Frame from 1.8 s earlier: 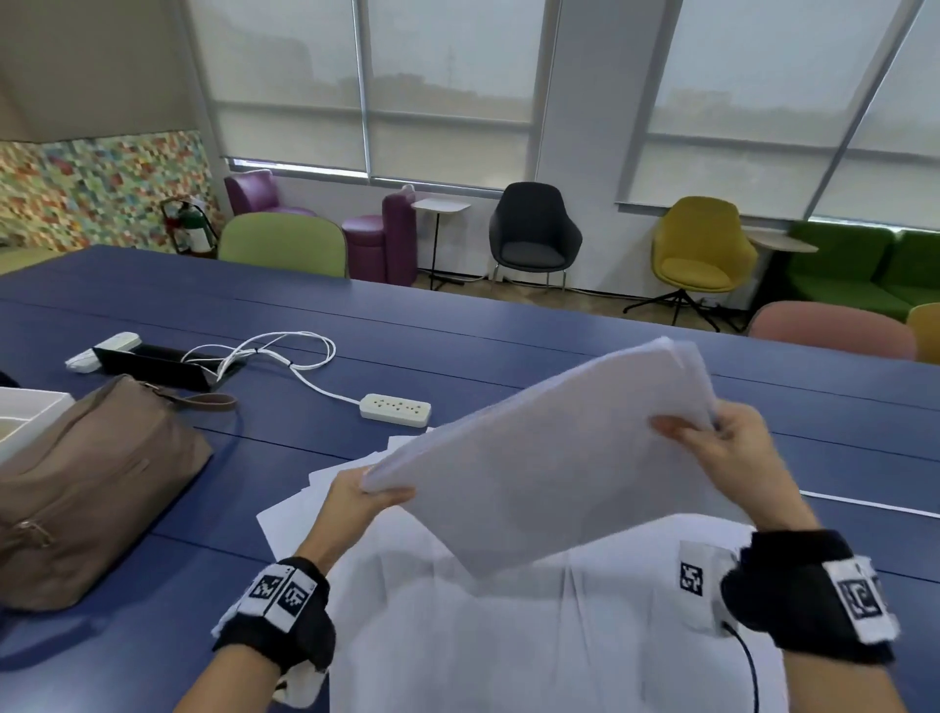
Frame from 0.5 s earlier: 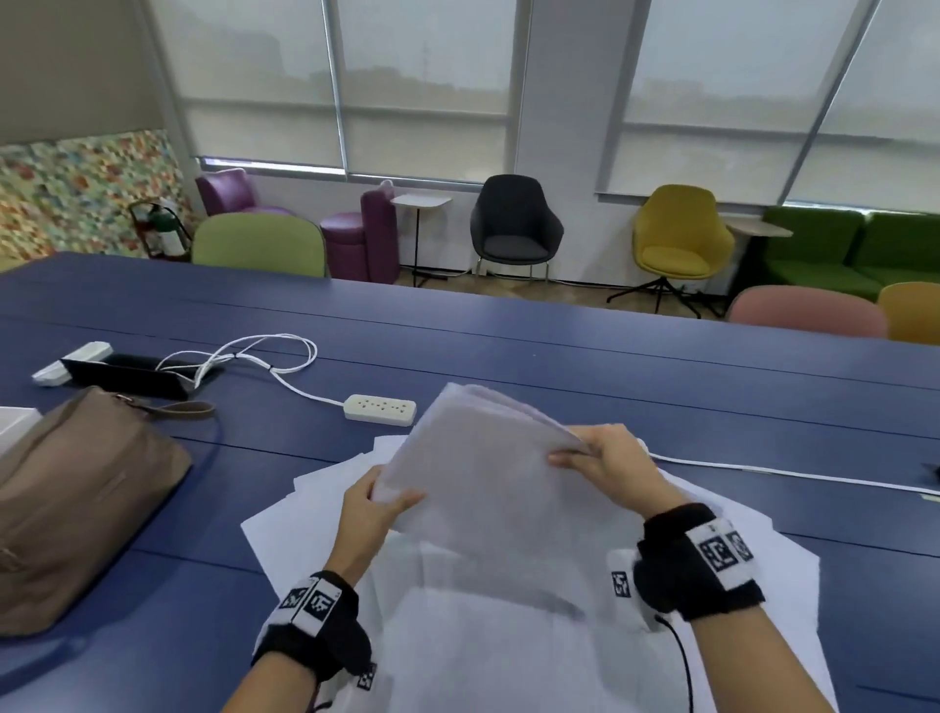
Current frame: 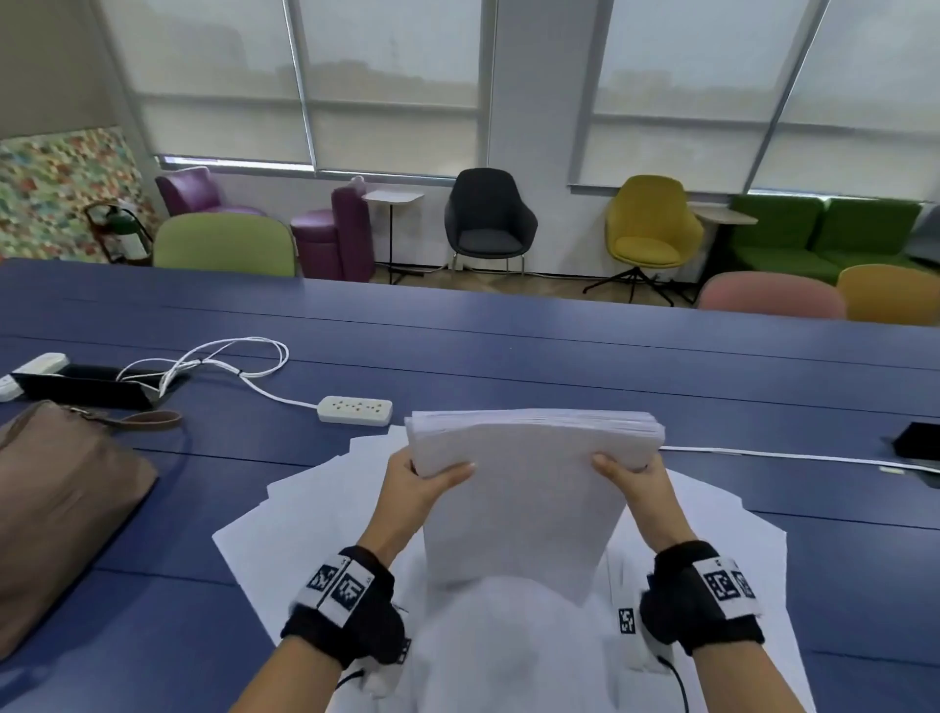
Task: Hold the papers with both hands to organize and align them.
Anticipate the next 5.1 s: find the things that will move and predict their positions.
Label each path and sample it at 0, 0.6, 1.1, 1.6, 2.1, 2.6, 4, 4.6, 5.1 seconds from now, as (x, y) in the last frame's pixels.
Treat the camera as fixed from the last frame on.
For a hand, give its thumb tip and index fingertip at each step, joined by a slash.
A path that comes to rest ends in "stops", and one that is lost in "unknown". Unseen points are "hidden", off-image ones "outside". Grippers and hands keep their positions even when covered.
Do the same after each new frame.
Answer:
stack of white papers: (526, 500) (525, 489) (518, 493) (645, 607) (653, 618) (680, 581) (584, 516) (561, 504) (562, 519)
left hand: (472, 464)/(467, 447) (477, 439)/(465, 418) (472, 501)/(473, 495) (590, 570)/(567, 544) (586, 564)/(545, 535) (630, 556)/(615, 550) (530, 505)/(519, 444) (517, 519)/(510, 501) (512, 526)/(507, 512)
right hand: (580, 465)/(585, 437) (585, 434)/(582, 409) (553, 521)/(556, 518) (700, 607)/(722, 599) (714, 620)/(769, 641) (734, 570)/(764, 593) (632, 520)/(636, 479) (594, 530)/(602, 504) (613, 541)/(612, 526)

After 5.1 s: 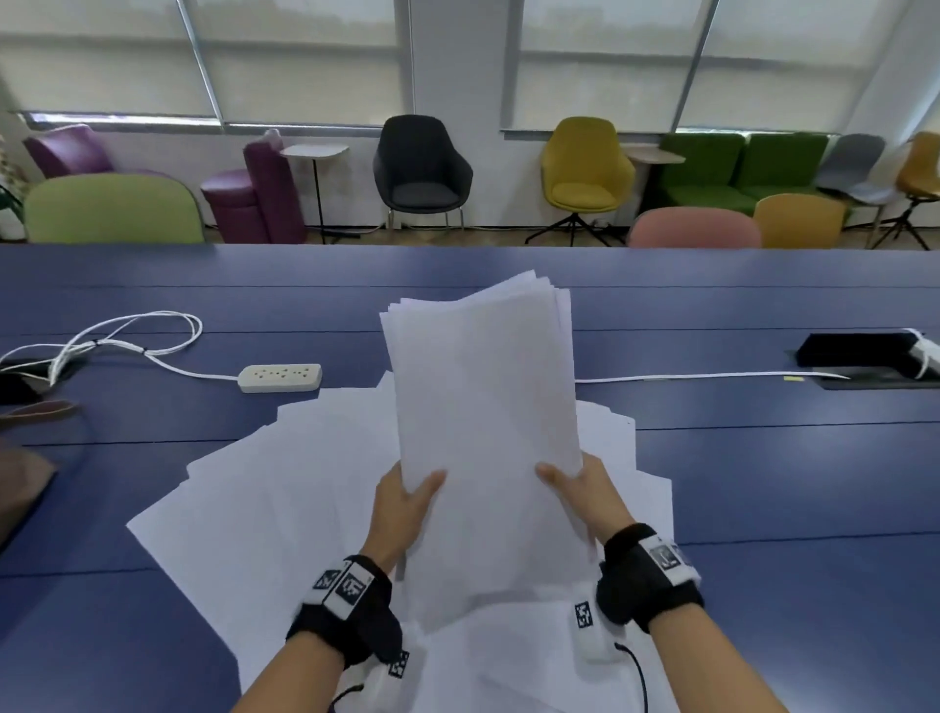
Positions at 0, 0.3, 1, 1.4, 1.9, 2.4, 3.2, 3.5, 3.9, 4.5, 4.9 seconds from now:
stack of white papers: (488, 456) (562, 552) (574, 528) (546, 432) (465, 479) (470, 461) (457, 468) (458, 470) (464, 462) (481, 457) (483, 454)
left hand: (439, 469)/(434, 456) (519, 539)/(499, 544) (525, 533)/(512, 495) (475, 456)/(470, 422) (413, 441)/(397, 420) (413, 421)/(398, 401) (396, 436)/(389, 395) (399, 435)/(389, 396) (411, 398)/(398, 377) (414, 431)/(415, 396) (419, 416)/(412, 389)
right hand: (537, 469)/(536, 456) (616, 563)/(625, 568) (612, 538)/(616, 544) (599, 457)/(593, 454) (519, 444)/(533, 405) (549, 418)/(552, 381) (550, 414)/(521, 371) (542, 428)/(512, 367) (521, 419)/(523, 406) (605, 406)/(549, 372) (536, 417)/(543, 380)

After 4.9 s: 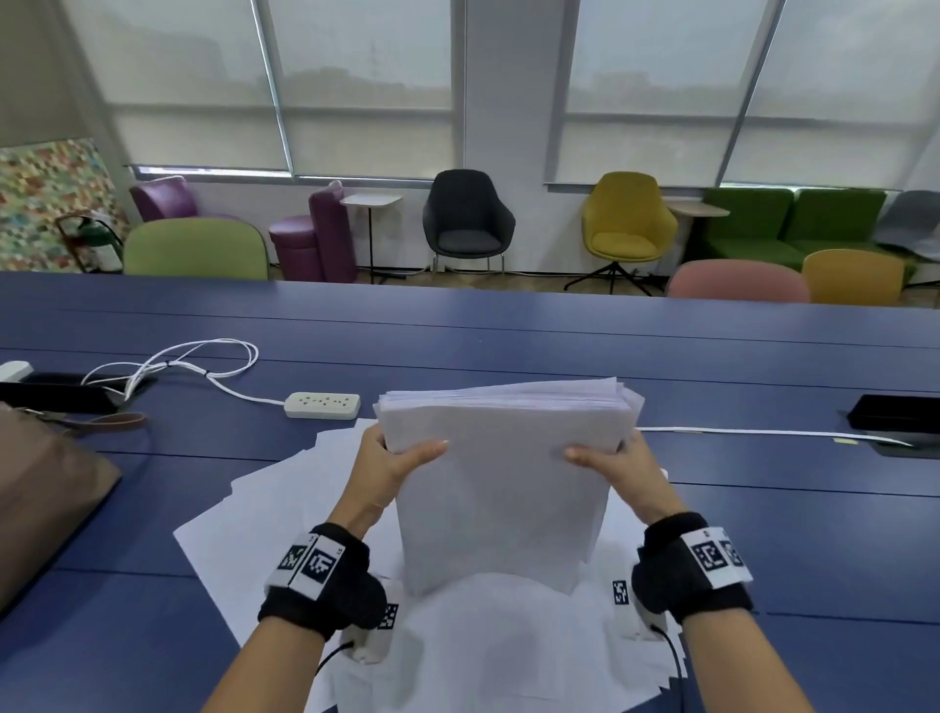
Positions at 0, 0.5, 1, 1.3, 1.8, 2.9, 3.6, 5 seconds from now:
stack of white papers: (504, 488) (512, 471) (516, 473) (517, 468) (517, 470) (526, 476) (523, 491) (502, 508)
left hand: (446, 446)/(441, 421) (445, 393)/(436, 382) (437, 364)/(425, 344) (459, 425)/(420, 381) (458, 423)/(451, 421) (471, 417)/(469, 405) (484, 452)/(474, 435) (436, 502)/(436, 500)
right hand: (558, 456)/(567, 420) (581, 373)/(580, 404) (614, 378)/(607, 374) (662, 395)/(596, 386) (693, 412)/(594, 386) (583, 431)/(590, 420) (497, 419)/(500, 413) (499, 455)/(511, 456)

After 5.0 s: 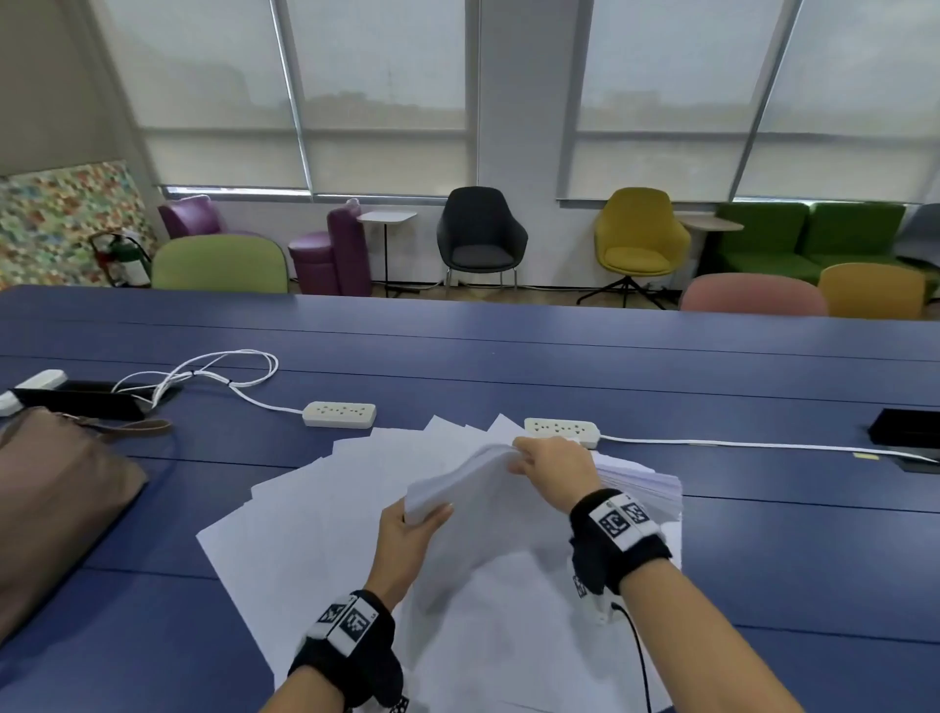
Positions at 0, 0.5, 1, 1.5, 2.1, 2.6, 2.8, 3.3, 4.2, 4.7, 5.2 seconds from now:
stack of white papers: (514, 515) (507, 448) (539, 478) (494, 599) (507, 600) (517, 583) (504, 577) (491, 578) (481, 588) (480, 467) (471, 465)
left hand: (450, 507)/(450, 505) (404, 395)/(390, 376) (490, 505)/(488, 509) (439, 585)/(408, 565) (461, 569)/(447, 542) (464, 541)/(451, 527) (452, 543)/(438, 535) (442, 550)/(432, 543) (408, 547)/(409, 550) (410, 472)/(406, 435) (408, 462)/(401, 436)
right hand: (512, 461)/(523, 463) (586, 434)/(591, 440) (565, 501)/(562, 500) (536, 601)/(574, 588) (555, 600)/(589, 603) (565, 579)/(585, 585) (556, 570)/(576, 568) (536, 572)/(539, 551) (538, 576)/(534, 558) (529, 496)/(560, 500) (510, 461)/(526, 474)

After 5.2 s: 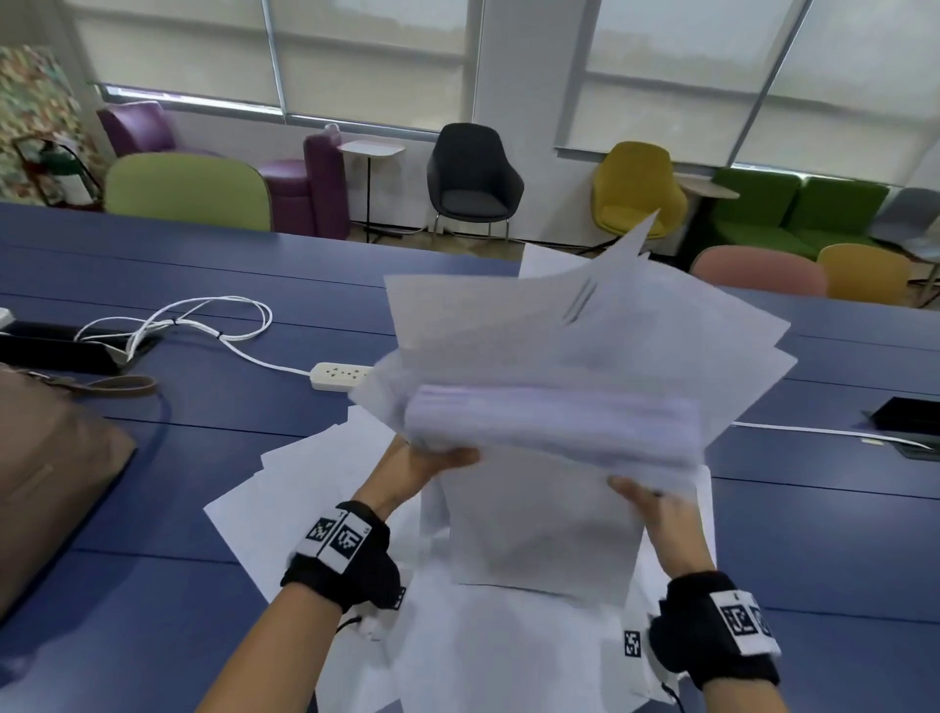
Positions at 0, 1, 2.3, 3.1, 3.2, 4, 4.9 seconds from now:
stack of white papers: (555, 463) (519, 578) (540, 455) (554, 473) (552, 474) (557, 450) (562, 475)
left hand: (480, 456)/(471, 426) (449, 526)/(442, 524) (466, 446)/(452, 421) (492, 470)/(468, 387) (479, 453)/(453, 388) (490, 412)/(483, 369) (475, 393)/(514, 379)
right hand: (602, 461)/(618, 476) (575, 541)/(579, 524) (603, 465)/(621, 441) (617, 508)/(614, 442) (619, 499)/(617, 446) (638, 425)/(659, 404) (617, 494)/(617, 434)

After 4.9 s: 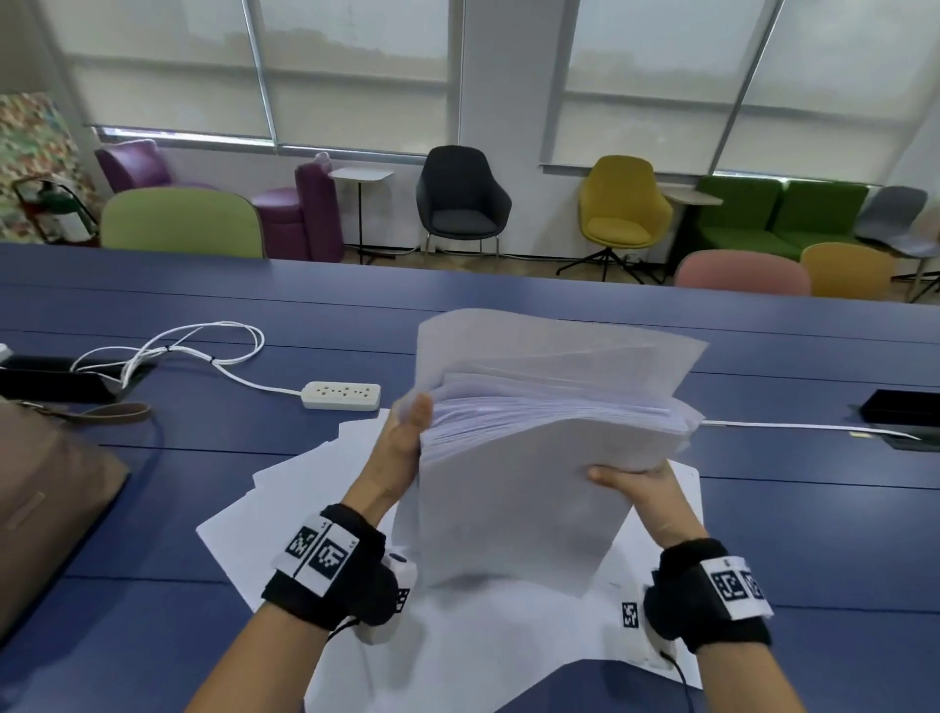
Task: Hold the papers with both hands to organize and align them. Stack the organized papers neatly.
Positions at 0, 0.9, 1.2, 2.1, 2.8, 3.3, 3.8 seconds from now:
stack of white papers: (532, 473) (516, 477) (518, 476) (528, 477) (527, 459) (526, 461) (524, 434)
left hand: (436, 396)/(481, 383) (430, 423)/(397, 363) (443, 427)/(416, 368) (440, 379)/(428, 351) (425, 324)/(417, 321) (436, 332)/(424, 320) (441, 378)/(443, 371)
right hand: (588, 490)/(590, 434) (592, 446)/(597, 411) (598, 446)/(592, 405) (585, 436)/(602, 416) (671, 344)/(627, 415) (624, 360)/(606, 382) (579, 423)/(588, 416)

